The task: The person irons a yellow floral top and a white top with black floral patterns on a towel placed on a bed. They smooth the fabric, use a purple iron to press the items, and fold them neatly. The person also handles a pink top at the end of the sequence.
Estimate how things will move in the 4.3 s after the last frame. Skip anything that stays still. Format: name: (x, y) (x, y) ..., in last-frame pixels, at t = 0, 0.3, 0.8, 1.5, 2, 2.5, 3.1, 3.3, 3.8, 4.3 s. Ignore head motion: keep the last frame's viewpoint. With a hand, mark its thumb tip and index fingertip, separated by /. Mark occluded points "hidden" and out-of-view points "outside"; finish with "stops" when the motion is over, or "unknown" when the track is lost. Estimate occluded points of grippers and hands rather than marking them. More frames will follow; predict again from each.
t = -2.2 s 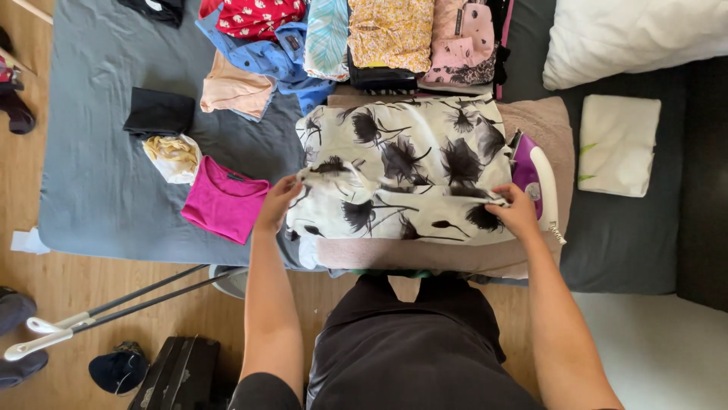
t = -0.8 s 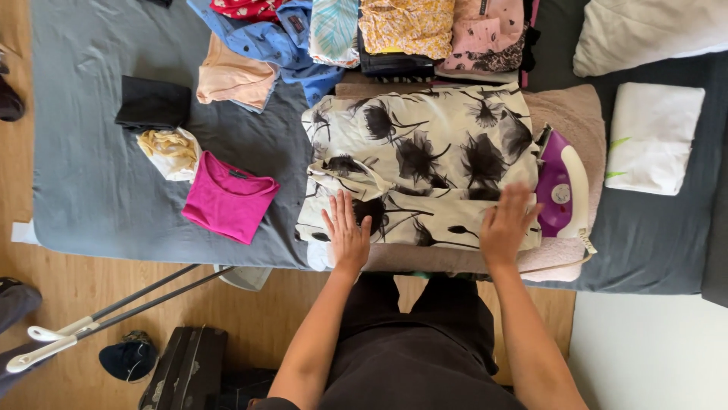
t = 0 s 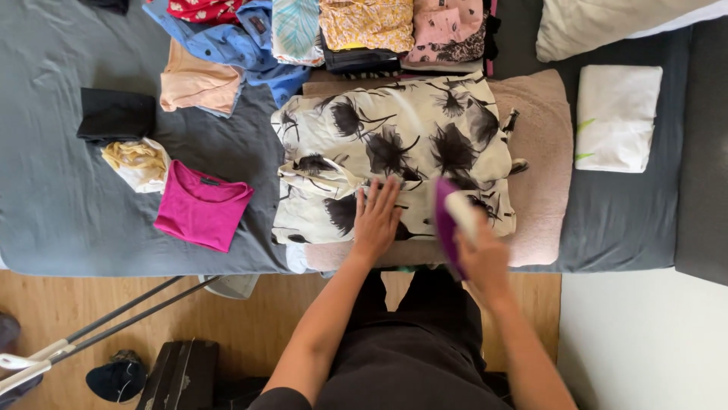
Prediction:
white top with black flowers: (392, 162) (395, 159) (399, 157) (398, 158) (396, 160) (402, 166) (403, 164) (403, 164) (409, 164) (403, 174)
purple and white iron: (457, 224) (419, 213) (450, 196) (483, 182) (457, 218) (340, 221) (464, 227) (530, 207) (551, 169) (553, 173)
left hand: (402, 208)/(399, 181) (392, 200)/(384, 174) (395, 201)/(384, 172) (395, 201)/(385, 172) (317, 221)/(281, 226) (285, 224)/(285, 228) (286, 215)/(275, 215) (347, 202)/(316, 168) (358, 197)/(359, 175) (355, 197)/(351, 192)
right hand: (453, 230)/(474, 212) (423, 220)/(425, 193) (445, 202)/(440, 179) (485, 188)/(488, 161) (451, 231)/(456, 203) (327, 237)/(316, 214) (460, 227)/(479, 214) (529, 205)/(557, 203) (553, 159)/(575, 151) (382, 215)/(387, 184)

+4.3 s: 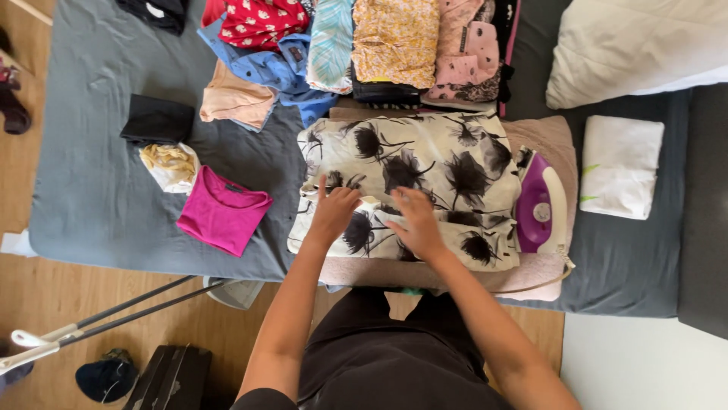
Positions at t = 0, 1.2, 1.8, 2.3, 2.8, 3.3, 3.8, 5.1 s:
white top with black flowers: (407, 187) (411, 181) (406, 187) (407, 196) (411, 204) (409, 206) (418, 204) (411, 208)
left hand: (361, 203)/(358, 198) (373, 224)/(367, 198) (398, 175)/(397, 151) (391, 166)/(387, 147) (380, 138)/(366, 130) (336, 173)/(339, 157) (334, 150)/(316, 139) (286, 228)/(311, 222)
right hand: (384, 221)/(391, 191) (428, 240)/(432, 214) (410, 166)/(412, 144) (451, 144)/(459, 126) (467, 143)/(470, 129) (506, 149)/(508, 154) (496, 183)/(491, 179) (464, 217)/(475, 205)

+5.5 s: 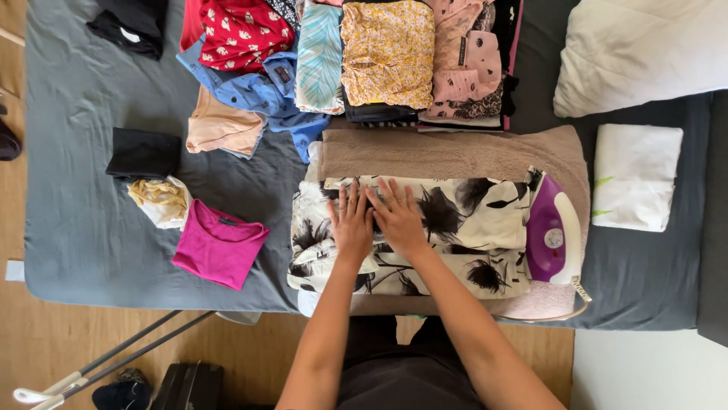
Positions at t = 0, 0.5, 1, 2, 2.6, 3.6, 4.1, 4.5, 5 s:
white top with black flowers: (412, 237) (411, 239) (411, 233) (404, 224) (403, 229) (410, 231) (414, 232) (413, 227) (409, 235)
purple and white iron: (554, 230) (554, 230) (560, 231) (459, 211) (455, 184) (464, 220) stops
left hand: (373, 209)/(366, 185) (377, 211)/(364, 186) (415, 214)/(410, 187) (403, 206)/(401, 181) (403, 209)/(400, 184) (307, 260)/(304, 244) (300, 207)/(303, 207) (301, 205)/(294, 202) (380, 230)/(366, 202)
right hand: (373, 209)/(365, 189) (482, 203)/(491, 182) (547, 230)/(577, 220) (463, 213)/(483, 200) (453, 172)/(474, 159) (377, 247)/(369, 221) (369, 207)/(372, 200) (371, 203)/(378, 191) (462, 226)/(483, 211)

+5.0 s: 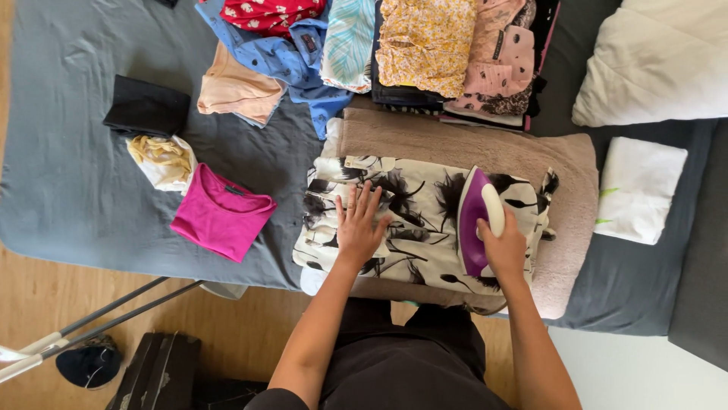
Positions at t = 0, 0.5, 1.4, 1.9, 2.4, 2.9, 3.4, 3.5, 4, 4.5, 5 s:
white top with black flowers: (421, 225) (420, 222) (418, 224) (421, 224) (415, 226) (406, 228) (398, 222) (404, 223) (470, 249) (393, 244) (393, 235)
purple and white iron: (480, 220) (440, 247) (498, 236) (558, 215) (562, 250) (549, 233) (563, 236) stops
left hand: (392, 217)/(380, 188) (392, 212)/(380, 184) (392, 211)/(380, 185) (393, 215)/(380, 187) (492, 318)/(519, 282) (491, 291)/(514, 271) (494, 292)/(512, 267) (503, 294)/(514, 265) (587, 342)/(604, 316) (377, 291)/(373, 274) (381, 259)/(364, 237)
right hand: (476, 221)/(497, 208) (434, 257)/(452, 238) (500, 231)/(521, 226) (557, 218)/(587, 209) (578, 251)/(593, 245) (557, 230)/(577, 214) (496, 206)/(516, 175) (496, 203)/(519, 205) (608, 226)/(609, 221) (381, 194)/(399, 176) (420, 264)/(439, 246)

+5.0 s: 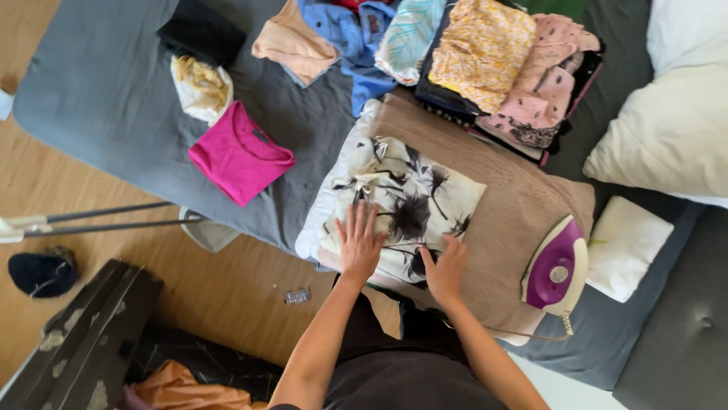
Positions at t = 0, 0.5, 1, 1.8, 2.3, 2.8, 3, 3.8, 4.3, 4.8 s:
white top with black flowers: (404, 211) (392, 216) (464, 194) (467, 213) (461, 218) (461, 220) (460, 226) (458, 221) (513, 212) (461, 201)
left hand: (387, 230)/(376, 205) (461, 214)/(477, 172) (505, 141)/(504, 127) (400, 247)/(404, 246) (439, 212)/(407, 185) (429, 218)/(423, 204) (434, 216)/(411, 203) (440, 202)/(413, 192) (469, 198)/(468, 186) (415, 204)/(403, 205)
right hand: (422, 245)/(445, 234) (426, 277)/(436, 278) (519, 253)/(531, 245) (492, 293)/(482, 287) (498, 255)/(519, 257) (495, 261)/(497, 263) (510, 255)/(525, 260) (509, 234)/(520, 248) (556, 262)/(582, 246) (483, 264)/(490, 260)

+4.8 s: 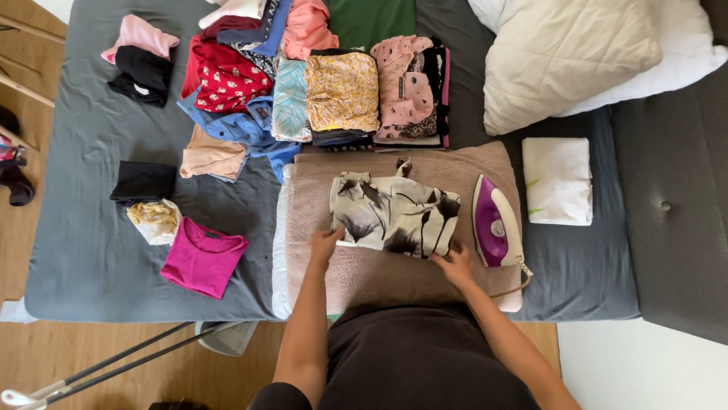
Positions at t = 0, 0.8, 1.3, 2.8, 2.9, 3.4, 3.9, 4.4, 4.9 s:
white top with black flowers: (395, 214) (403, 192) (413, 98) stops
left hand: (348, 230)/(343, 236) (384, 156)/(382, 149) (406, 66)/(403, 36) (305, 204)/(287, 195) (301, 204)/(285, 195) (299, 205)/(283, 196) (294, 203)/(280, 196) (283, 211)/(269, 208) (226, 275)/(212, 286)
right hand: (429, 255)/(440, 251) (426, 216)/(426, 214) (401, 141)/(402, 143) (311, 198)/(309, 182) (306, 198)/(306, 182) (275, 182)/(272, 169) (265, 182)/(271, 168) (251, 213)/(247, 201) (232, 255)/(237, 240)

